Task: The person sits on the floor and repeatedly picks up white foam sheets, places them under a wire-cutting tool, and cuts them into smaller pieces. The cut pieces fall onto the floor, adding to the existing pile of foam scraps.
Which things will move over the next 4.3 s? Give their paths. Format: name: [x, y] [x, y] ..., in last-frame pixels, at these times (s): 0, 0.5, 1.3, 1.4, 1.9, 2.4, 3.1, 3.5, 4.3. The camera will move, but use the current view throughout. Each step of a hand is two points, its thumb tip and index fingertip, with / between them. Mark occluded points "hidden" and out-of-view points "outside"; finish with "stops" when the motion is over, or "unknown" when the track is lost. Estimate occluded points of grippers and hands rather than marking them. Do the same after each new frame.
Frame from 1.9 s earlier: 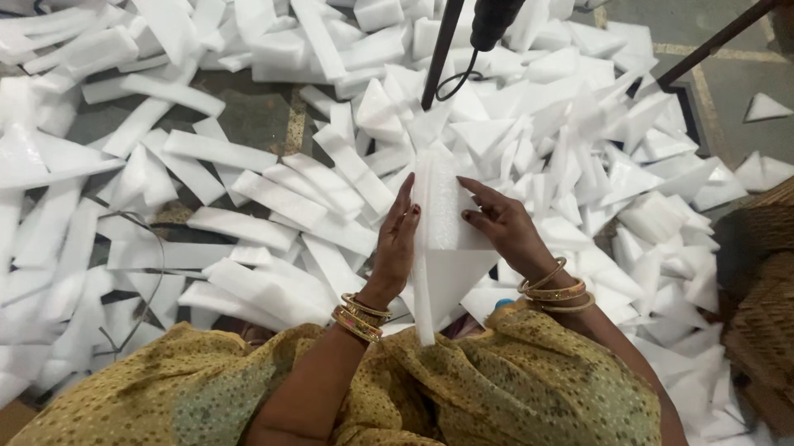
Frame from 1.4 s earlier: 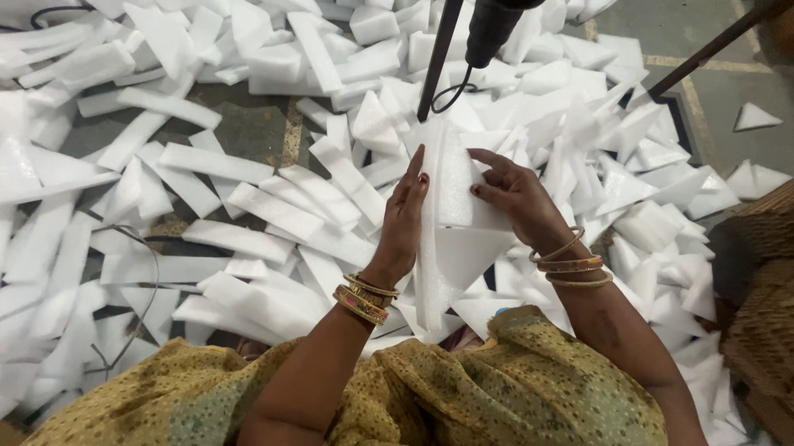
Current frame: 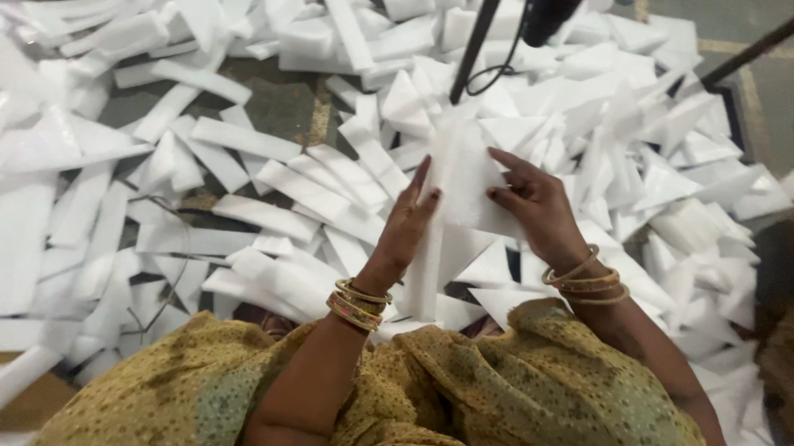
white foam strip with triangular fins: [452, 217] [33, 104] hidden hidden hidden hidden hidden hidden hidden
white foam strip: [351, 254] [351, 254] [351, 254] [351, 254] [391, 262] [397, 259] [431, 304] [476, 339] [471, 321]
white foam triangle: hidden hidden hidden hidden hidden hidden [575, 226] [501, 212] [508, 236]
left hand: [439, 188]/[429, 153] [138, 164]/[136, 141] [370, 261]/[336, 234] [371, 262]/[330, 230] [359, 239]/[356, 234] [389, 218]/[362, 178] [436, 221]/[424, 182] [481, 233]/[470, 181] [473, 223]/[468, 176]
right hand: [489, 195]/[491, 150] [528, 187]/[526, 170] [527, 253]/[542, 232] [529, 257]/[546, 232] [563, 271]/[569, 235] [564, 288]/[567, 251] [586, 206]/[593, 199] [498, 246]/[511, 197] [519, 217]/[515, 182]

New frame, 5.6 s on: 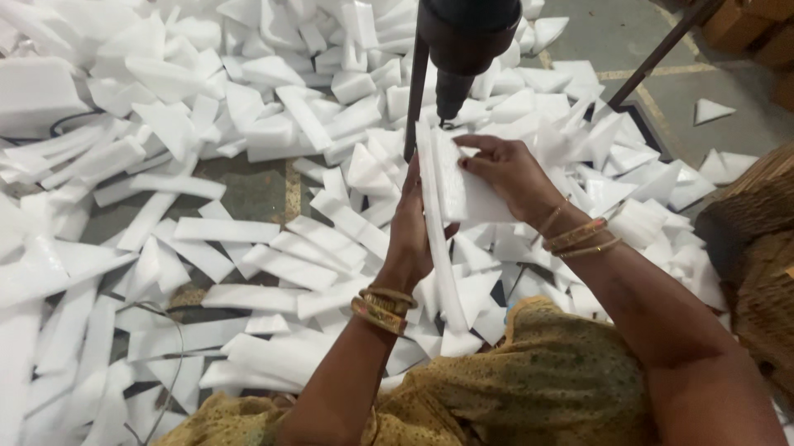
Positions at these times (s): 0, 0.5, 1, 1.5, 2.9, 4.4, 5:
white foam strip: [437, 233] [432, 291] [388, 267] [352, 262] [428, 286] [431, 292] [435, 292]
white foam triangle: [471, 188] [461, 246] [420, 281] [394, 278] [459, 315] [463, 321] [466, 323]
left hand: [421, 190]/[424, 163] [416, 246]/[416, 212] [369, 245]/[398, 228] [342, 237]/[342, 226] [425, 252]/[424, 222] [431, 250]/[431, 218] [436, 256]/[431, 217]
right hand: [465, 161]/[455, 143] [457, 226]/[444, 203] [437, 291]/[435, 292] [465, 278]/[473, 260] [493, 261]/[478, 222] [498, 258]/[498, 243] [486, 259]/[476, 215]

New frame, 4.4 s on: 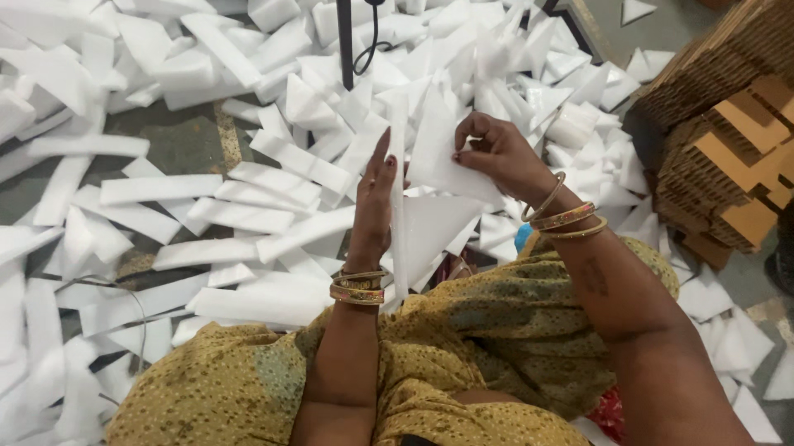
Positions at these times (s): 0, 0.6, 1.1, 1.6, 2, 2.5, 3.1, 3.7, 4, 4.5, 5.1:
white foam strip: [398, 204] [402, 204] [383, 173] [369, 107] [378, 187] [356, 212] hidden hidden hidden hidden hidden
white foam triangle: [432, 228] [434, 228] [430, 194] [416, 117] [415, 213] [390, 228] hidden hidden hidden hidden hidden
white foam triangle: [442, 155] [434, 161] [419, 127] [404, 53] [407, 141] [378, 165] hidden hidden hidden hidden hidden
white foam strip: [308, 233] [308, 233] [308, 233] [308, 233] [308, 233] [308, 233] [308, 233] [308, 233] [318, 237] [311, 236] [354, 231]
left hand: [393, 161]/[390, 132] [398, 166]/[389, 130] [367, 133]/[371, 110] [350, 49]/[368, 42] [362, 145]/[366, 117] [338, 171]/[330, 152] [203, 204]/[198, 196] [342, 250]/[335, 226] [352, 251]/[340, 234] [352, 178]/[338, 154] [380, 177]/[372, 143]
right hand: [459, 161]/[457, 146] [448, 162]/[434, 119] [429, 122]/[406, 87] [415, 50]/[395, 19] [416, 137]/[391, 106] [401, 149]/[383, 130] [467, 186]/[455, 175] [440, 229]/[431, 215] [435, 228]/[429, 224] [431, 218]/[426, 216] [419, 166]/[407, 140]

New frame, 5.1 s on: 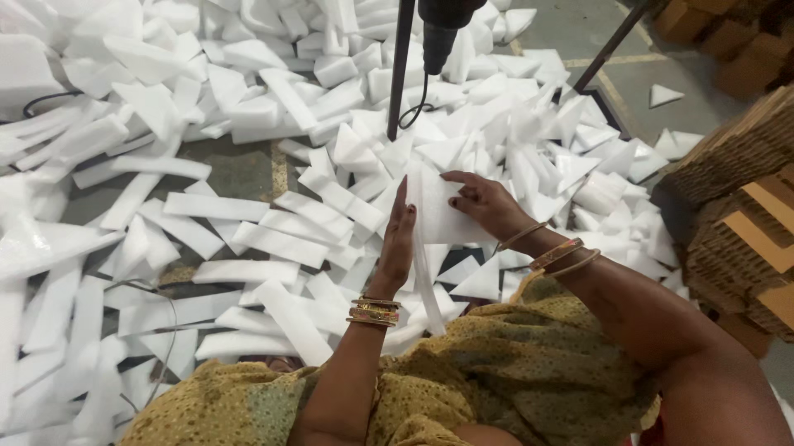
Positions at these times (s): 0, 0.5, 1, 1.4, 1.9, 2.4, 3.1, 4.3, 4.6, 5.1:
white foam strip: [422, 254] [444, 222] [465, 165] [450, 114] [470, 197] [412, 195] [350, 208] [380, 253] [404, 259] [381, 258]
white foam triangle: [449, 213] [450, 213] [452, 183] [450, 106] [448, 184] [409, 187] [384, 235] [404, 256] [428, 267] [431, 264]
white foam triangle: hidden hidden hidden hidden hidden hidden hidden [448, 159] [456, 202] [420, 197]
left hand: [414, 210]/[408, 178] [421, 211]/[409, 175] [408, 177]/[407, 151] [413, 95]/[417, 75] [407, 176]/[410, 146] [373, 204]/[354, 180] [329, 210]/[326, 195] [365, 199]/[360, 188] [399, 208]/[392, 185] [378, 205]/[384, 184]
right hand: [451, 202]/[441, 178] [456, 199]/[444, 178] [451, 170]/[440, 152] [452, 81]/[439, 68] [452, 167]/[441, 146] [427, 194]/[419, 165] [439, 237]/[445, 222] [462, 145]/[481, 95] [469, 179]/[472, 155] [470, 234]/[443, 213]

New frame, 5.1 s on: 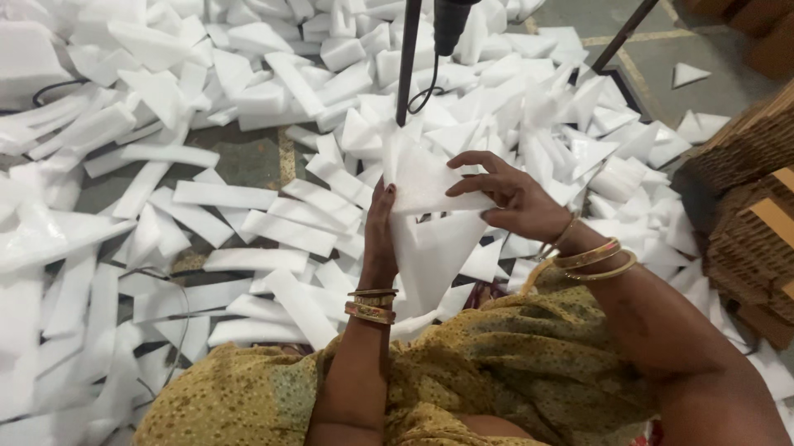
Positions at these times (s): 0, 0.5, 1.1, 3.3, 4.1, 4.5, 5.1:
white foam strip: [402, 229] [416, 232] [427, 233] hidden hidden hidden hidden
white foam triangle: [442, 250] [451, 249] [463, 250] hidden hidden hidden hidden
white foam triangle: [432, 183] [450, 191] [457, 192] hidden hidden hidden hidden
white foam strip: [300, 307] [300, 307] [300, 307] [300, 307] [355, 283] [395, 225] [402, 244]
left hand: [390, 191]/[395, 171] [413, 195]/[403, 163] [422, 193]/[410, 163] [234, 223]/[226, 220] [347, 265]/[324, 253] [382, 214]/[369, 181] [368, 204]/[379, 196]
right hand: [481, 220]/[454, 199] [468, 193]/[453, 152] [471, 190]/[454, 156] [487, 209]/[482, 205] [461, 274]/[450, 251] [450, 173]/[449, 151] [472, 164]/[484, 145]

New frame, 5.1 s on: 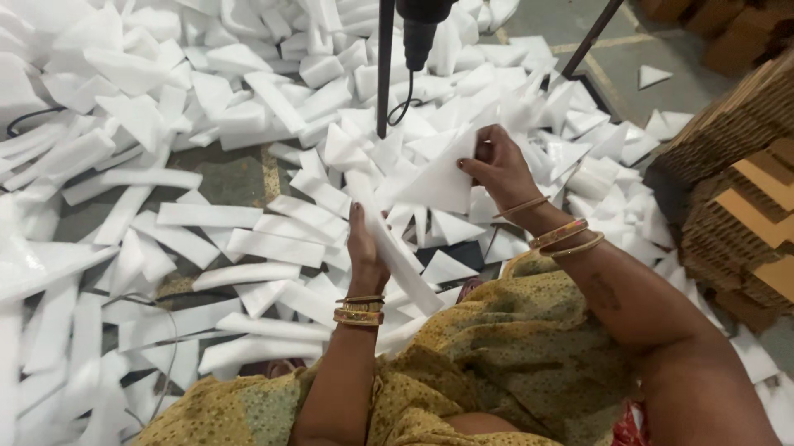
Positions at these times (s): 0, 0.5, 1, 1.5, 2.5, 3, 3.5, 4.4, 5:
white foam strip: [392, 245] [425, 267] [423, 263] [418, 254] [430, 197] [425, 131] [421, 217] [325, 225] [301, 204]
white foam triangle: [440, 180] [416, 200] [428, 216] [434, 213] [444, 173] [444, 116] [432, 182] [351, 232] [371, 233]
left hand: [358, 207]/[370, 199] [422, 228]/[400, 192] [399, 204]/[422, 198] [400, 204]/[390, 173] [396, 164]/[400, 141] [387, 81]/[412, 79] [392, 172]/[389, 140] [294, 204]/[298, 196] [301, 192]/[320, 185]
right hand: [460, 164]/[472, 145] [437, 237]/[416, 216] [445, 222]/[438, 200] [445, 208]/[436, 179] [450, 166]/[436, 137] [446, 95]/[436, 75] [439, 174]/[425, 141] [420, 214]/[416, 200] [387, 254]/[393, 230]

